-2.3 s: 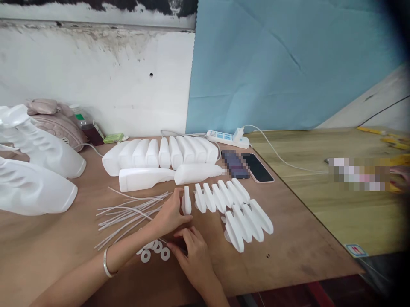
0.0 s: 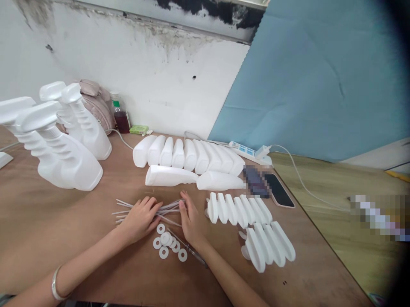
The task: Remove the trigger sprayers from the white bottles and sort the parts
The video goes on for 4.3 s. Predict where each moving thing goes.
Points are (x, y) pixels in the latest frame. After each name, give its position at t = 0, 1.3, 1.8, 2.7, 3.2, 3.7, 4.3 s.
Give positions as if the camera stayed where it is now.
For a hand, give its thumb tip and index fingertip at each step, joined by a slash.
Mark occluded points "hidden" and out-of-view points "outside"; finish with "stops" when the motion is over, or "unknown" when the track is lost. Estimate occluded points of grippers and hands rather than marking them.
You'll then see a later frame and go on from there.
bunch of thin plastic dip tubes: (157, 210) (157, 214) (150, 215) (150, 212) (155, 209) (151, 210) (150, 211)
white ring washer: (161, 229) (161, 229) (161, 229) (161, 229) (161, 229) (150, 240) (154, 251)
left hand: (159, 215)/(162, 206) (164, 216)/(165, 210) (142, 221)/(146, 214) (124, 220)/(135, 214) (134, 214)/(143, 206) (138, 268)/(155, 249) (87, 177)/(54, 169)
right hand: (182, 203)/(180, 193) (178, 197)/(172, 198) (165, 216)/(161, 216) (173, 211)/(170, 214) (179, 211)/(174, 212) (179, 213)/(173, 210) (176, 222)/(179, 225)

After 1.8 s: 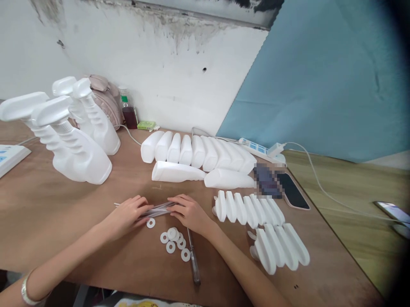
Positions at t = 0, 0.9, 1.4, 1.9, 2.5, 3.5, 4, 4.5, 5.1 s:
white plastic bottle: (88, 157) (88, 157) (88, 157) (88, 157) (86, 159) (130, 211) (111, 230) (115, 226) (33, 169)
white trigger sprayer head: (51, 111) (51, 111) (51, 111) (51, 111) (54, 112) (196, 216) (204, 219) (194, 223) (216, 222)
white ring washer: (151, 223) (151, 223) (151, 223) (157, 234) (162, 244) stops
left hand: (149, 216)/(154, 208) (132, 213)/(143, 208) (142, 208)/(150, 201) (146, 261)/(162, 243) (97, 171)/(67, 162) (103, 225)/(117, 222) (72, 203)/(98, 188) (78, 235)/(86, 211) (5, 187)/outside
right hand: (172, 212)/(168, 212) (180, 207)/(177, 210) (186, 208)/(181, 208) (186, 210)/(181, 206) (184, 218)/(186, 222) (189, 211)/(187, 201) (191, 221)/(194, 207) (190, 219)/(190, 210) (215, 224)/(218, 209)

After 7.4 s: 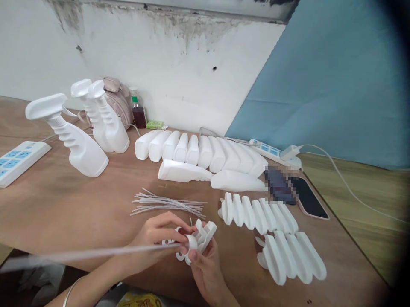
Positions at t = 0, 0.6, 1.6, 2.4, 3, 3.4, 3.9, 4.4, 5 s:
clear-handled screwdriver: (192, 258) (192, 258) (192, 258) (192, 258) (192, 258) (192, 258) (213, 244) (223, 236) (189, 240)
white trigger sprayer head: (200, 240) (198, 248) (227, 240) (228, 242) (196, 237) (175, 216) (188, 217) stops
thin plastic dip tube: (102, 252) (105, 276) (174, 191) (171, 201) hidden hidden hidden hidden hidden
left hand: (183, 247)/(190, 246) (177, 256)/(188, 255) (138, 210)/(135, 216) (138, 207)/(136, 211) (183, 264)/(187, 214) (181, 218)/(180, 215) (191, 219)/(188, 218) stops
right hand: (191, 251)/(195, 230) (189, 264)/(190, 239) (226, 246)/(223, 232) (225, 250)/(223, 234) (205, 239)/(192, 226) (194, 247)/(196, 242) (220, 255)/(221, 258) (235, 248)/(238, 240) (191, 244)/(190, 237)

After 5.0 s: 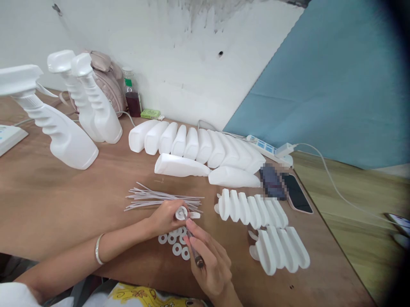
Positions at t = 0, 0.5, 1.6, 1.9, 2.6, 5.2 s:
clear-handled screwdriver: (193, 245) (218, 215) (217, 237) (213, 236) (205, 230) (196, 239)
white trigger sprayer head: (186, 213) (186, 223) (180, 223) (179, 212) (183, 214) (258, 244)
left hand: (189, 216)/(188, 214) (188, 223)/(186, 223) (182, 221)/(184, 219) (182, 225)/(184, 222) (189, 200)/(188, 208) (96, 182)/(99, 177)
right hand: (191, 244)/(192, 239) (219, 217)/(224, 215) (225, 237)/(227, 235) (216, 233)/(221, 235) (211, 236)/(216, 222) (249, 250)/(259, 251)

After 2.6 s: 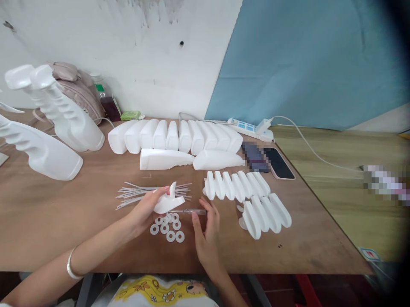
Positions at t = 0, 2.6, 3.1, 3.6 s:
clear-handled screwdriver: (192, 211) (186, 221) stops
white trigger sprayer head: (168, 201) (238, 212) stops
white plastic bottle: (52, 158) (52, 158) (44, 156) (114, 184)
white trigger sprayer head: outside outside outside (171, 171)
left hand: (170, 186)/(171, 195) (70, 182)/(73, 178) (56, 161)/(41, 165) (93, 199)/(88, 181)
right hand: (196, 215)/(200, 202) (226, 218)/(233, 216) unknown

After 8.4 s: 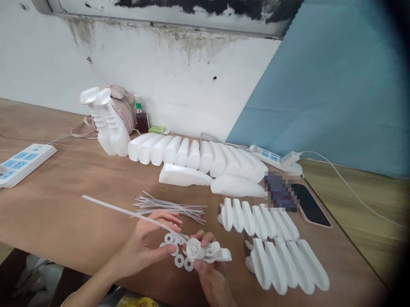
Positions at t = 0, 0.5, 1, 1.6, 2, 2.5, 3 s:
white trigger sprayer head: (208, 252) (207, 266) (203, 268) (193, 271) (182, 263) (206, 284) (202, 284)
thin plastic dip tube: (136, 215) (120, 229) (124, 230) (138, 219) (125, 211) (169, 206) (169, 205)
left hand: (173, 247)/(181, 235) (185, 261)/(193, 264) (179, 259)/(184, 262) (170, 250)/(171, 258) (164, 240)/(165, 246) (130, 214)/(130, 210) (137, 209)/(137, 207)
right hand: (199, 264)/(201, 248) (190, 280)/(196, 259) (188, 288)/(193, 261) (170, 280)/(181, 261) (162, 266)/(170, 253) (187, 282)/(196, 269) (186, 286)/(193, 272)

